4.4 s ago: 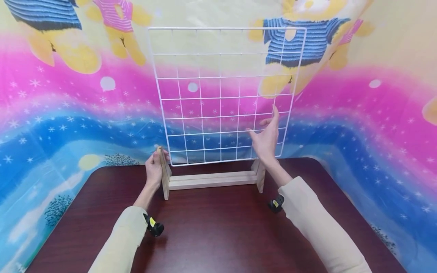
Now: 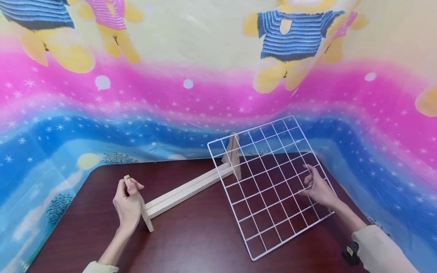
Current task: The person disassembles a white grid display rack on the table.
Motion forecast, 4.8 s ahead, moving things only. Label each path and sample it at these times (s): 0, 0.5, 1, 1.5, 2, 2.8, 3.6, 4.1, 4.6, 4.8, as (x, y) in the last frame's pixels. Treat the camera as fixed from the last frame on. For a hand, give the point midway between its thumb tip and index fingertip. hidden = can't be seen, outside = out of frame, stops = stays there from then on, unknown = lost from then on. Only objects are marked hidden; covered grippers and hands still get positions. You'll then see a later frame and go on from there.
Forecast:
white wire grid panel: (274, 178) (269, 187) (262, 197) (256, 199) (254, 200) (251, 204) stops
wooden rack base: (193, 187) (186, 190) (180, 192) (175, 195) (169, 194) stops
left hand: (135, 182) (127, 187) (120, 195) (112, 203) (106, 208) (104, 212) (108, 211) (110, 213) stops
right hand: (304, 179) (297, 182) (288, 184) (280, 187) (275, 186) (273, 187) (269, 188) (266, 223) stops

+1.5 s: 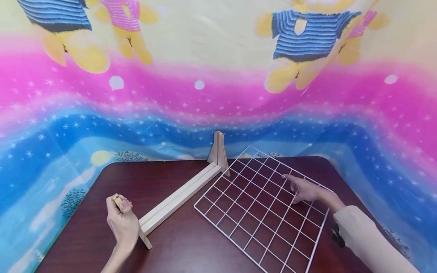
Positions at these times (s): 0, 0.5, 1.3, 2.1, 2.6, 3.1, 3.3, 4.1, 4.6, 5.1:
white wire grid panel: (265, 202) (263, 203) (260, 206) (259, 207) (259, 207) (260, 206) (260, 207) (259, 206) (257, 205) (253, 204)
wooden rack base: (184, 194) (178, 193) (177, 194) (176, 195) (176, 195) (175, 195) (176, 195) (174, 196) (173, 197) (171, 198)
left hand: (124, 200) (118, 204) (116, 209) (120, 207) (122, 210) (123, 211) (124, 212) (124, 216) (124, 220) (124, 224)
right hand: (290, 190) (285, 189) (283, 190) (279, 190) (275, 226) (273, 224) (273, 223) (273, 221) (272, 218) (271, 216)

